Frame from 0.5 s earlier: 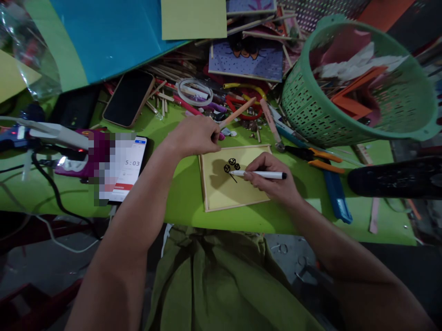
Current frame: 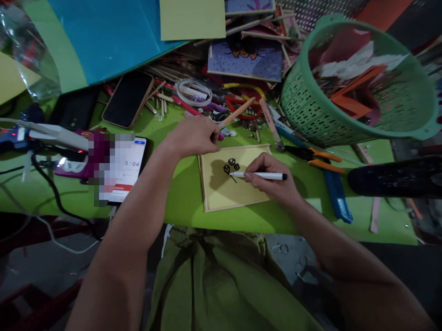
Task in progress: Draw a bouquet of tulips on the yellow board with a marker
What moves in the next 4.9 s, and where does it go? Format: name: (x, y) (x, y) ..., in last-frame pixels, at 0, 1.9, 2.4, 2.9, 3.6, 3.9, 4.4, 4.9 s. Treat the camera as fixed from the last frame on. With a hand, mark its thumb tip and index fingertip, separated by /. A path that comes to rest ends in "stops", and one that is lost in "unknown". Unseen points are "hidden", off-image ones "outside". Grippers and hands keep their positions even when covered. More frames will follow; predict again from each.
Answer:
white marker with black end: (259, 175) hidden (267, 166) (265, 166) stops

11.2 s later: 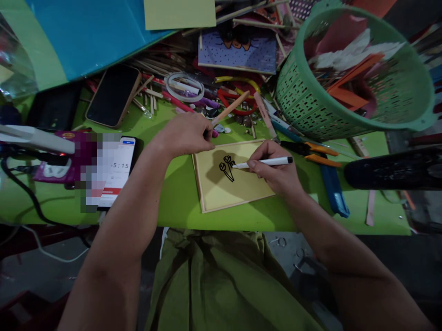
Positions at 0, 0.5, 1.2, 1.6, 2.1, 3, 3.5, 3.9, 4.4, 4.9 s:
right hand: (242, 162)/(254, 164) (244, 163)/(255, 165) (244, 168)/(255, 168) (245, 172)/(256, 172) (242, 173)/(257, 173) (250, 161)/(261, 163) (247, 161)/(259, 164) (247, 161)/(258, 164) (247, 162)/(257, 165) (245, 165)/(257, 168)

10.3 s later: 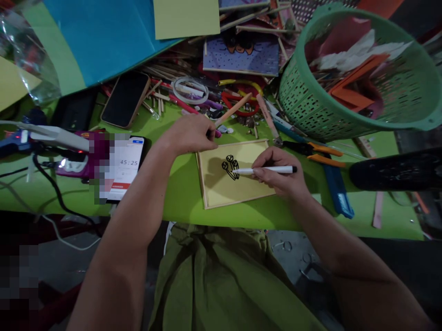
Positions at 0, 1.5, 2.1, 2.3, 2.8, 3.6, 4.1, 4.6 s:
right hand: (250, 171)/(255, 171) (243, 172)/(252, 174) (241, 174)/(250, 174) (243, 173)/(252, 174) (246, 173)/(257, 175) stops

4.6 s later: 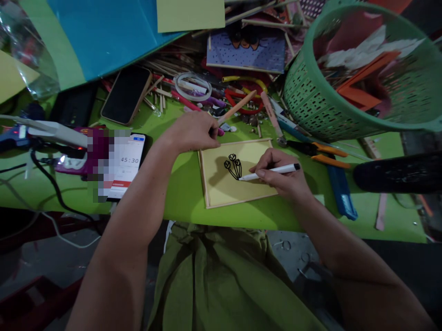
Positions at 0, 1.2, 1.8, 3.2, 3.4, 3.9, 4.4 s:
white marker with black end: (269, 172) (267, 173) (261, 174) (254, 170) stops
right hand: (250, 171)/(260, 175) (245, 176)/(258, 176) (240, 176)/(253, 177) (234, 175)/(243, 173) (233, 175)/(243, 173) (235, 173)/(243, 173) (237, 173)/(247, 173)

